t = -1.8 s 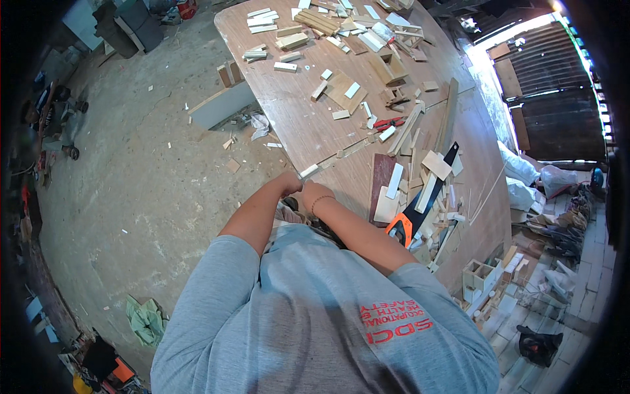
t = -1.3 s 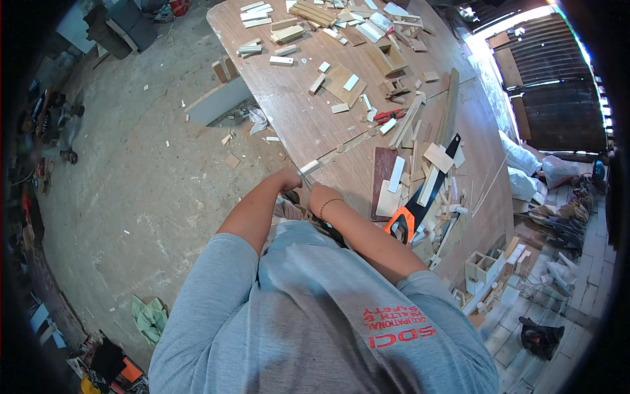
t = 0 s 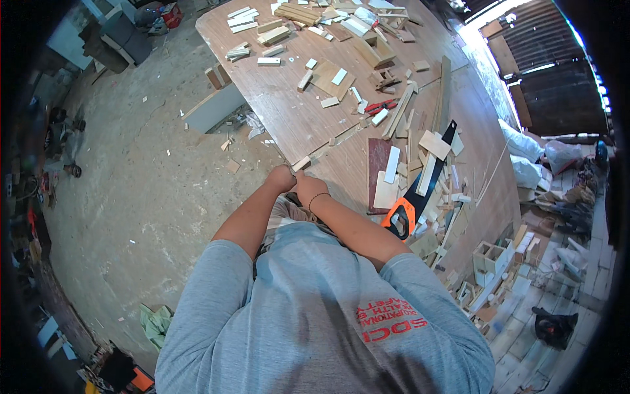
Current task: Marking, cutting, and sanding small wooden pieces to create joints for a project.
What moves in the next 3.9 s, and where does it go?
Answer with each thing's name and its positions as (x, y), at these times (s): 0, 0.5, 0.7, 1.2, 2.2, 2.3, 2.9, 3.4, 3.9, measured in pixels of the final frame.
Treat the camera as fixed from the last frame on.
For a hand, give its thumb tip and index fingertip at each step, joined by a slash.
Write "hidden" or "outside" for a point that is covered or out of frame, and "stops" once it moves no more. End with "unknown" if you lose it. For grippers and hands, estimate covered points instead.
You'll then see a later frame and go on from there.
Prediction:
thin dark saw blade with handle: (285, 161) (289, 164) (298, 174) (303, 182) (288, 160) (284, 164) (304, 181) (300, 179) (299, 177)
right hand: (301, 185)/(302, 180) (301, 184)/(304, 179) (309, 194)/(312, 186) (320, 205)/(323, 196) (309, 183)/(305, 171) (306, 187)/(301, 174) (320, 201)/(313, 186) (321, 208)/(314, 190) (317, 198)/(311, 184)

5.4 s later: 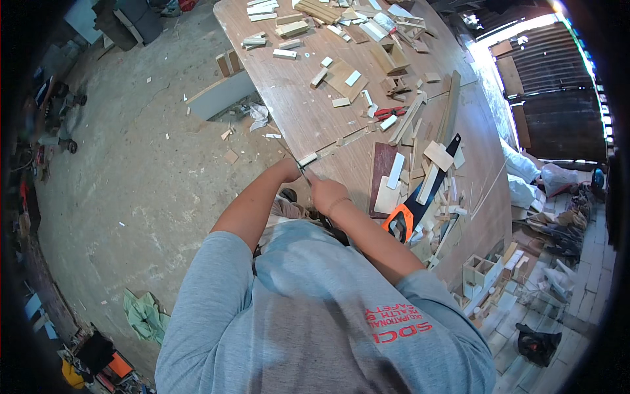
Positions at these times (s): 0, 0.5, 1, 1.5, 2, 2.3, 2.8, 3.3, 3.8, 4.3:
thin dark saw blade with handle: (296, 164) (311, 188) (306, 183) (293, 161) (297, 170) (301, 175) (303, 178) (306, 179) (301, 173) (307, 186)
left hand: (299, 175)/(295, 171) (300, 177)/(293, 179) (300, 181)/(292, 181) (301, 179)/(293, 181) (300, 180)/(291, 182) (299, 179)/(287, 182) (298, 178)/(286, 173) (295, 176)/(289, 173) (291, 179)/(287, 179) (288, 177)/(284, 176)
right hand: (315, 188)/(309, 171) (330, 221)/(322, 197) (321, 210)/(317, 188) (310, 187)/(302, 169) (317, 198)/(310, 178) (318, 201)/(312, 181) (315, 200)/(317, 190) (317, 202)/(322, 197) (312, 197)/(316, 193) (323, 211)/(329, 210)

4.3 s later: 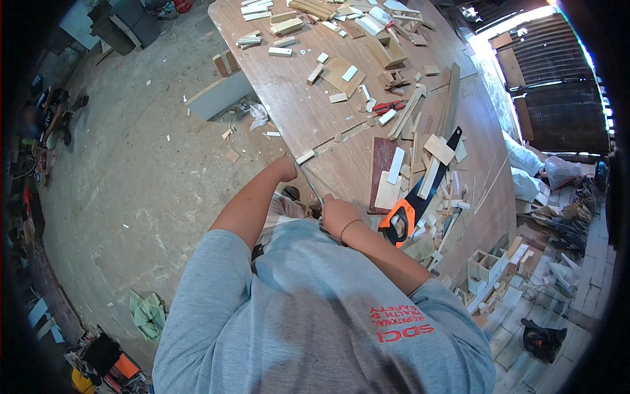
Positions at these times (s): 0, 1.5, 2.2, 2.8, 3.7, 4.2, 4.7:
white-faced wooden stick: (304, 158) (288, 156) (322, 162) (327, 164) (306, 98) (298, 61) (314, 81)
thin dark saw blade with handle: (309, 182) (353, 138) (355, 123) stops
left hand: (290, 173)/(286, 172) (285, 156)/(295, 161) (313, 178)/(312, 165) (315, 177)/(317, 161) (303, 97)/(305, 108) (294, 58)/(306, 68) (304, 81)/(307, 78)
right hand: (325, 207)/(331, 206) (340, 172)/(351, 157) (332, 171)/(335, 154) (333, 175)/(337, 160) (329, 103)/(325, 101) (314, 84)/(315, 79) (312, 85)/(319, 80)

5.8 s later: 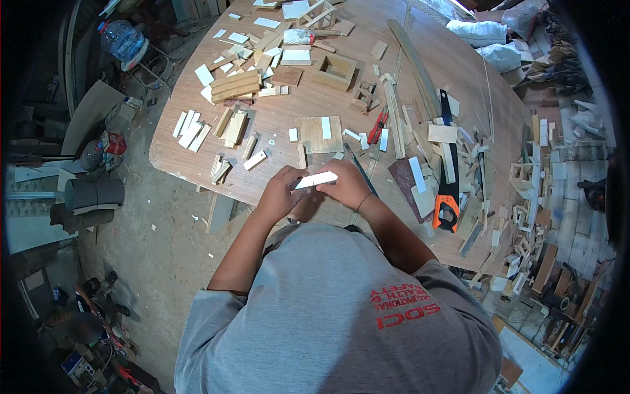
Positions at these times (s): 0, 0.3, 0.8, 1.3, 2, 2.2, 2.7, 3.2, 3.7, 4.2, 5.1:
white-faced wooden stick: (314, 180) (300, 180) (317, 209) (341, 220) (342, 218) (341, 219) (341, 217) (342, 214) (341, 215) (332, 218) (337, 220)
thin dark saw blade with handle: (360, 168) (361, 170) (386, 183) (326, 220) (329, 224) (329, 223) (332, 228) (343, 233) (378, 177) stops
hand saw with orange handle: (448, 167) (448, 167) (448, 167) (448, 167) (448, 167) (448, 167) (448, 167) (448, 167) (448, 167) (441, 162) (467, 150)
left hand: (308, 189)/(307, 175) (296, 185)/(304, 186) (314, 222)/(313, 216) (344, 235)/(334, 234) (348, 232)/(336, 231) (345, 232)/(334, 232) (345, 232)/(335, 234) (346, 232)/(338, 231) (346, 232)/(337, 229) (342, 234)/(331, 234) (345, 238)/(330, 233)
right hand: (320, 187)/(321, 176) (363, 195)/(372, 180) (391, 203)/(393, 201) (358, 239)/(357, 232) (361, 237)/(361, 233) (366, 238)/(364, 232) (363, 239)/(364, 234) (371, 245)/(369, 237) (404, 203)/(411, 181) (435, 225)/(440, 213) (475, 213)/(476, 217)

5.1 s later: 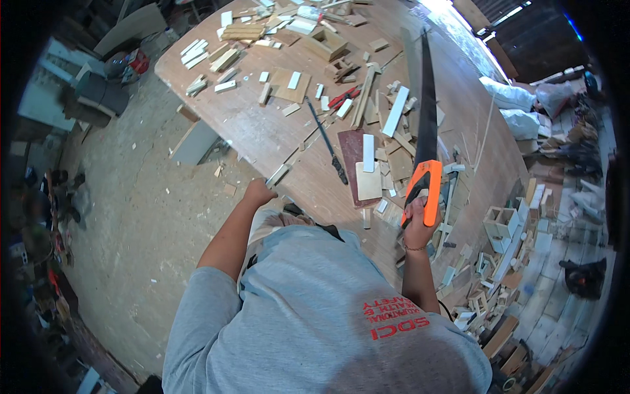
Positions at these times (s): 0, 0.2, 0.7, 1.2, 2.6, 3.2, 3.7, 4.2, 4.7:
white-faced wooden stick: (277, 176) (278, 175) (282, 173) (284, 172) (285, 173) (288, 170) (289, 169) (290, 168) (283, 172)
hand saw with orange handle: (426, 133) (347, 137) (275, 181) (277, 188) (288, 201) (268, 179) (269, 175) (283, 185) (342, 160)
left hand: (277, 196)/(266, 189) (279, 196)/(267, 189) (279, 194)/(272, 194) (281, 188)/(275, 189) (275, 192)/(276, 192) (275, 191)/(277, 191) (276, 190)/(279, 190) (278, 191)/(279, 191) (271, 193)/(260, 185)
right hand: (417, 198)/(418, 204) (378, 207)/(380, 212) (307, 216)/(313, 212) (302, 228)/(308, 223) (318, 245)/(314, 225) (294, 213)/(294, 206) (296, 213)/(292, 198) (314, 227)/(311, 214) (374, 234)/(375, 235)

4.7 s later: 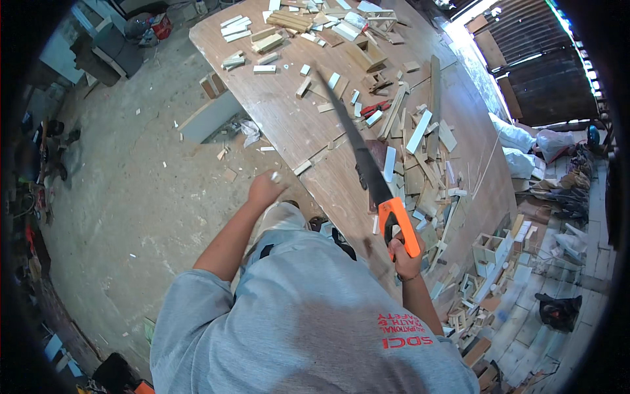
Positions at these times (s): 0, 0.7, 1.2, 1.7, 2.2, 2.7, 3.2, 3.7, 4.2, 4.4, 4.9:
white-faced wooden stick: (302, 167) (306, 137) (293, 103) (298, 99) (277, 82) (280, 86) (280, 88) (276, 80) stops
short sawn wooden block: (276, 177) (289, 140) (275, 116) (258, 80) (266, 39) (265, 50) (254, 43) stops
hand saw with orange handle: (367, 165) (410, 166) stops
left hand: (288, 186)/(276, 177) (304, 137)/(301, 140) (290, 104)/(294, 114) (265, 73)/(263, 81) (270, 54)/(268, 31) (257, 58)/(260, 44) (253, 74)/(261, 63) (252, 79)/(259, 66) (254, 108)/(261, 92) (253, 107)/(260, 92) (263, 136)/(265, 124)
right hand: (393, 238)/(393, 240) (388, 225)/(397, 205) (283, 123)/(299, 93) (284, 105)/(309, 93) (268, 93)/(275, 91) (271, 97)/(279, 96) (277, 103)/(283, 98) (273, 101)/(280, 95) (314, 132)/(319, 129) (361, 153)/(379, 151) (363, 158)/(387, 150)

